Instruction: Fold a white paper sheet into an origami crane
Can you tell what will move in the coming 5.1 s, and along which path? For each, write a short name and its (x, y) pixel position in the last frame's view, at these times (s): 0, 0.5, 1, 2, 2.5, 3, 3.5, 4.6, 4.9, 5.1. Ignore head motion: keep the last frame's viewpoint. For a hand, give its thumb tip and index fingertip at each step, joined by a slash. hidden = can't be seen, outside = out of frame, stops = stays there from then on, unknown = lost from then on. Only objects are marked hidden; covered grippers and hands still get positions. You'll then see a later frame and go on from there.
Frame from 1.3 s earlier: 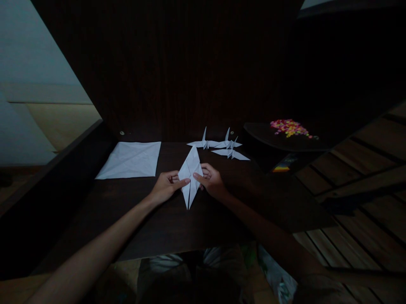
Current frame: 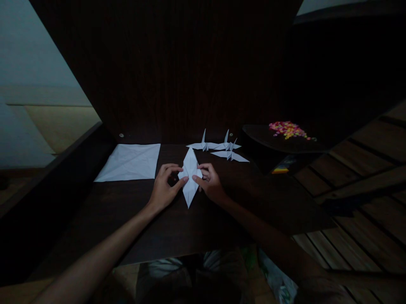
partly folded white paper crane: (190, 177) (194, 178) (188, 174) (194, 187) (194, 187) (195, 187) (196, 187) (193, 185) (195, 187) (196, 189)
left hand: (186, 178)/(183, 172) (190, 180)/(193, 177) (187, 177)/(187, 174) (189, 179)/(192, 186) (193, 185)/(192, 187) (193, 187)/(192, 189) (194, 187)/(193, 189) (192, 183)/(192, 185) (193, 185)/(196, 188) (193, 187)/(195, 192)
right hand: (193, 177)/(200, 170) (195, 179)/(195, 171) (196, 179)/(195, 169) (193, 181)/(194, 179) (195, 178)/(196, 178) (196, 176)/(194, 178) (197, 175)/(195, 177) (192, 180)/(193, 180) (194, 179)/(196, 181) (196, 177)/(195, 177)

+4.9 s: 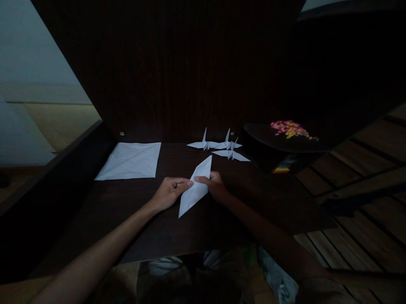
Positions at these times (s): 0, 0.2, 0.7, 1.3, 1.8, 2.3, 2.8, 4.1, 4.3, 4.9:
partly folded white paper crane: (195, 187) (197, 188) (198, 188) (198, 189) (197, 184) (198, 185) (200, 174) (196, 180) (194, 188) (190, 190)
left hand: (193, 185)/(196, 187) (194, 186)/(196, 192) (195, 188)/(194, 194) (195, 187)/(194, 196) (195, 186)/(195, 192) (198, 190)/(192, 200) (191, 181)/(190, 174) (184, 177)/(186, 174) (184, 182)/(187, 182) (184, 187)/(187, 189)
right hand: (195, 178)/(197, 181) (196, 176)/(196, 176) (196, 176)/(195, 177) (195, 177)/(194, 177) (194, 178)/(195, 180) (194, 179)/(195, 180) (200, 170)/(199, 170) (204, 166)/(214, 152) (197, 178)/(199, 167) (192, 186)/(190, 187)

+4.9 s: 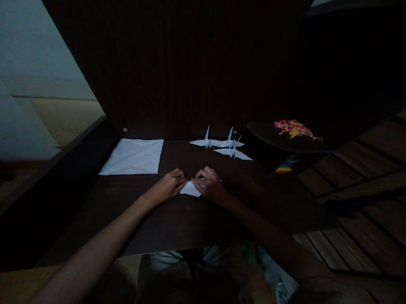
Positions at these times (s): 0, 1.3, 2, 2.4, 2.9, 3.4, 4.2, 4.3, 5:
partly folded white paper crane: (192, 187) (197, 187) (197, 187) (198, 186) (195, 181) (197, 181) stops
left hand: (186, 184)/(189, 186) (190, 192)/(191, 194) (192, 189)/(196, 181) (190, 189)/(197, 178) (191, 189)/(189, 188) (196, 186)/(194, 187) (196, 188)/(198, 188) stops
right hand: (194, 183)/(192, 184) (195, 187)/(191, 185) (196, 186)/(192, 186) (197, 187)/(193, 184) (200, 185)/(200, 187) (202, 184)/(202, 186) (205, 187)/(203, 190) (206, 187)/(202, 188) (205, 186)/(204, 186)

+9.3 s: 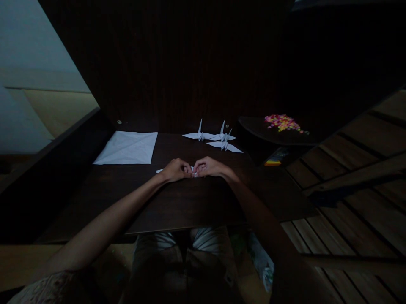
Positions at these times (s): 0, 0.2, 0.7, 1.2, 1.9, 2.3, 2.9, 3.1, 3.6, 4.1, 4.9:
left hand: (193, 177)/(191, 176) (192, 177)/(191, 176) (195, 177)/(190, 176) (196, 177)/(190, 175) (191, 176)/(190, 174) (191, 176)/(189, 174) (186, 175)/(187, 171) (181, 175)/(181, 172) (181, 177)/(177, 177) (185, 175)/(177, 176) (186, 176)/(177, 177)

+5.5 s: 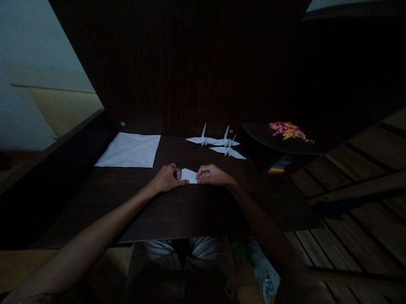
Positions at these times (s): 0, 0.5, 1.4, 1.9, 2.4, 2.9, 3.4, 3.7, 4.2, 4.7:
partly folded white paper crane: (189, 176) (189, 176) (189, 176) (187, 176) (186, 177) (186, 176) (189, 176) (190, 174) (189, 170) (189, 166)
left hand: (188, 182)/(178, 182) (192, 182)/(179, 181) (191, 181)/(179, 181) (182, 181)/(178, 179) (176, 180)/(178, 182) (179, 188)/(181, 182) (182, 184)/(185, 184) (183, 182)/(183, 183) (182, 177)/(181, 175) (180, 171)/(181, 169)
right hand: (198, 183)/(197, 181) (199, 183)/(197, 181) (197, 183)/(196, 181) (193, 184)/(196, 181) (193, 184)/(196, 181) (195, 183)/(196, 182) (203, 182)/(197, 180) (200, 183)/(197, 179) (198, 175)/(195, 177) (197, 171)/(195, 170)

